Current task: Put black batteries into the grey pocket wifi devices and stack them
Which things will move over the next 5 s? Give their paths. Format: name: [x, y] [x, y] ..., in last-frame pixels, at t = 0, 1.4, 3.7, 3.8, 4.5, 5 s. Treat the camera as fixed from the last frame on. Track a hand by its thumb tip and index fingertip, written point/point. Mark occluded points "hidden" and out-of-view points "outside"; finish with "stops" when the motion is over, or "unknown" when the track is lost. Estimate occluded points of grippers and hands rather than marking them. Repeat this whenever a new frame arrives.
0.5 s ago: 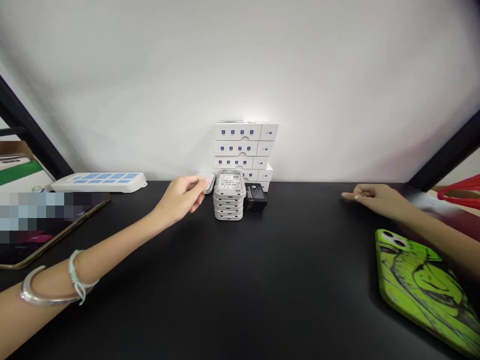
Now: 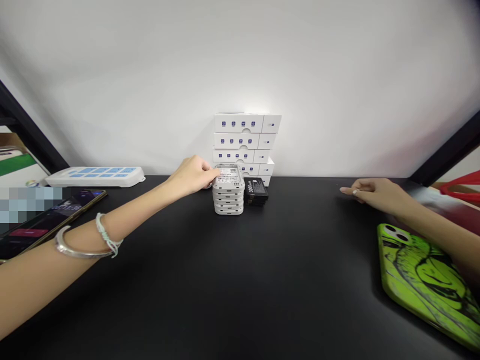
grey pocket wifi device: [229, 178] [267, 267] [276, 182] stops
grey pocket wifi device: hidden [228, 183] [228, 183] [228, 183] [267, 234] [260, 257]
black 3000mAh battery: [257, 187] hidden [280, 181] stops
left hand: [221, 174]/[206, 185] [277, 340]/[257, 232] [279, 344]/[257, 222] [278, 342]/[257, 228] [275, 289]/[233, 223] [271, 307]/[249, 223]

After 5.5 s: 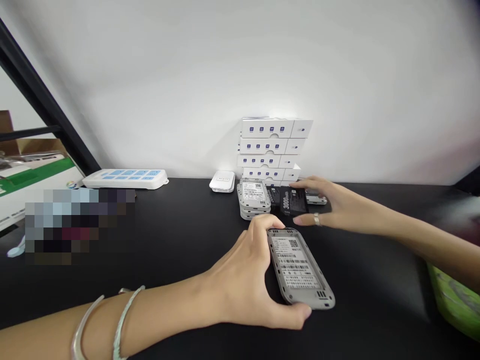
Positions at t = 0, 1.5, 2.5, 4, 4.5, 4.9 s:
grey pocket wifi device: [299, 268] [333, 226] [343, 223] stops
grey pocket wifi device: [254, 195] [254, 195] [309, 253] [314, 265] [337, 221] [318, 184]
black 3000mAh battery: [293, 201] [332, 223] hidden [333, 225] stops
black 3000mAh battery: [275, 196] [275, 196] [275, 196] [303, 261] [327, 216] [314, 183]
left hand: [312, 321]/[283, 231] [317, 305]/[288, 232] [309, 292]/[274, 233] [304, 312]/[282, 224] [319, 289]/[283, 223] [307, 299]/[299, 286]
right hand: [292, 222]/[286, 188] [351, 255]/[314, 211] [320, 247]/[328, 234] [307, 287]/[282, 238] [350, 253]/[302, 203] [318, 199]/[304, 181]

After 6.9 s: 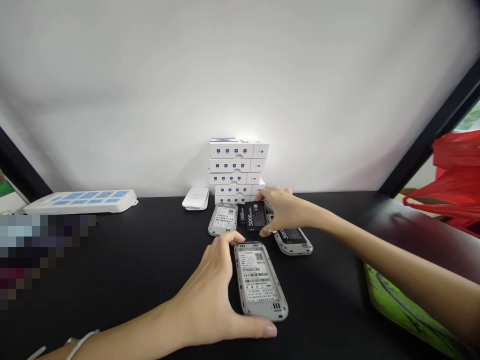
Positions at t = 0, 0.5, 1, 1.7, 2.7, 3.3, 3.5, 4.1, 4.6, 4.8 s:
grey pocket wifi device: [259, 280] [259, 281] [258, 283] [271, 266] [297, 231] [292, 228] [295, 232] stops
grey pocket wifi device: [223, 220] [223, 220] [223, 220] [223, 220] [223, 220] [223, 220] [226, 221] [232, 258] [245, 284] [245, 275]
black 3000mAh battery: [256, 216] [253, 253] [257, 277] [270, 259] [298, 227] [293, 224] [299, 234] stops
left hand: [275, 335]/[242, 243] [272, 330]/[239, 232] [274, 335]/[239, 233] [249, 254]/[244, 242] [250, 258]/[243, 243] [235, 246]/[234, 225] [230, 242]/[227, 216] [251, 280]/[234, 248] [257, 335]/[247, 241] [258, 321]/[243, 237]
right hand: [260, 235]/[257, 205] [263, 287]/[252, 233] [254, 275]/[259, 256] [299, 304]/[261, 245] [324, 254]/[283, 216] [301, 240]/[286, 212] [293, 200]/[296, 199] [288, 203]/[292, 205] [250, 233]/[244, 212] [250, 233]/[248, 218]

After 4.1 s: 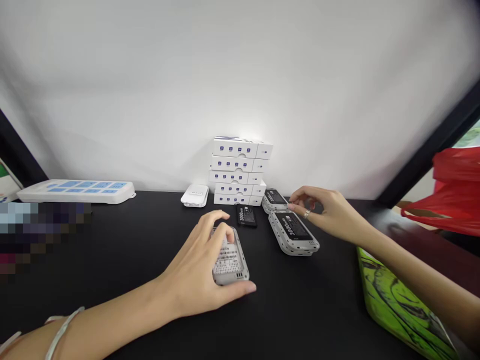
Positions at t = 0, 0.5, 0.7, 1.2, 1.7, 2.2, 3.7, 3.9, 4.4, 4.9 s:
grey pocket wifi device: [293, 231] [293, 231] [293, 231] [293, 231] [293, 231] [293, 231] [293, 231] [296, 232] [304, 234] [248, 278]
grey pocket wifi device: [229, 257] [241, 285] [242, 276] [241, 276] [239, 266] [238, 266] [277, 194] stops
black 3000mAh battery: [293, 226] [293, 226] [293, 226] [293, 226] [293, 226] [293, 226] [293, 226] [294, 227] [300, 228] [249, 267]
black 3000mAh battery: [246, 216] [246, 215] [245, 217] [250, 212] [238, 249] [238, 261] [276, 192] stops
left hand: [248, 281]/[231, 247] [251, 337]/[246, 240] [253, 323]/[242, 237] [255, 323]/[238, 227] [253, 307]/[230, 216] [254, 313]/[232, 215] [233, 234]/[228, 257] [234, 235]/[229, 258] [235, 236]/[230, 259] [255, 328]/[248, 236]
right hand: [289, 205]/[293, 207] [248, 234]/[243, 212] [248, 233]/[246, 218] [253, 230]/[243, 195] [242, 276]/[235, 222] [255, 327]/[230, 240] [285, 195]/[294, 197] [284, 216]/[307, 224] [297, 230]/[322, 226] [245, 261]/[266, 266]

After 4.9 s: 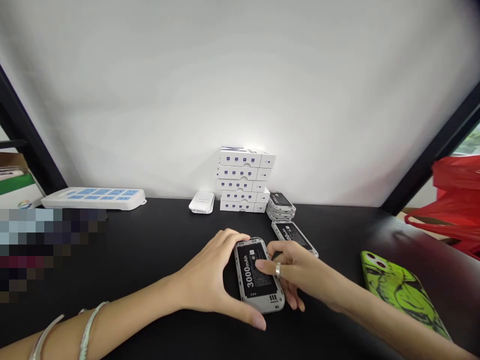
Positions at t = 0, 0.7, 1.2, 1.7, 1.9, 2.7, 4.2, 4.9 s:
grey pocket wifi device: [294, 238] [294, 238] [294, 238] [294, 238] [294, 238] [294, 238] [290, 246] [266, 291]
grey pocket wifi device: [258, 274] [256, 277] [249, 264] [248, 262] [248, 262] [243, 255] [231, 224] [231, 224]
black 3000mAh battery: [293, 236] [293, 236] hidden hidden hidden hidden [292, 243] [266, 287]
black 3000mAh battery: [257, 269] [255, 272] [251, 240] [255, 219] [255, 221] stops
left hand: [264, 326]/[255, 241] [259, 317]/[245, 242] [256, 299]/[235, 228] [254, 296]/[237, 227] [255, 300]/[237, 227] [248, 285]/[237, 231] [235, 259]/[241, 252] [261, 347]/[256, 261]
right hand: [252, 264]/[272, 270] [240, 255]/[254, 251] [250, 237]/[248, 217] [254, 233]/[254, 220] [255, 230]/[248, 215] [255, 245]/[250, 233] [303, 278]/[290, 241] [284, 341]/[269, 265]

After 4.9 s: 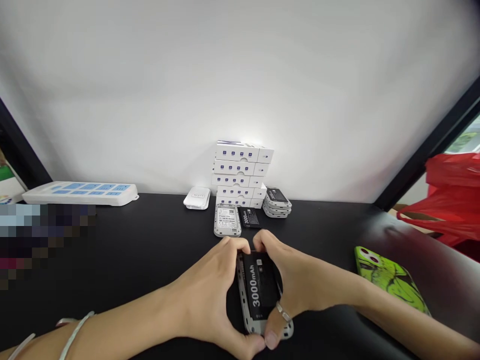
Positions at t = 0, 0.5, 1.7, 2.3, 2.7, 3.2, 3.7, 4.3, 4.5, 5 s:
grey pocket wifi device: [263, 291] [256, 281] [251, 237] [231, 217] stops
grey pocket wifi device: [277, 198] [277, 198] [277, 198] [277, 198] [279, 198] [253, 285] [257, 293] [259, 288] stops
black 3000mAh battery: [262, 285] [277, 247] hidden [251, 214] [251, 214] [251, 214] [251, 214] [251, 214] [251, 214] hidden
black 3000mAh battery: [276, 195] [276, 195] [276, 195] [276, 195] [279, 195] [252, 282] [256, 286] [265, 265] [274, 217] [253, 211]
left hand: [256, 346]/[252, 258] [255, 329]/[241, 245] [280, 358]/[265, 303] [267, 324]/[242, 331] [263, 314]/[247, 320] [273, 356]/[254, 237] [262, 352]/[255, 252] [264, 346]/[252, 239] [265, 349]/[249, 238] [265, 346]/[252, 246]
right hand: [279, 339]/[265, 262] [268, 230]/[269, 218] [259, 234]/[278, 248] [269, 208]/[279, 202] [276, 210]/[274, 178] [265, 332]/[250, 255] [242, 285]/[254, 260] [268, 258]/[269, 227] [269, 209]/[273, 210] [255, 212]/[257, 212]

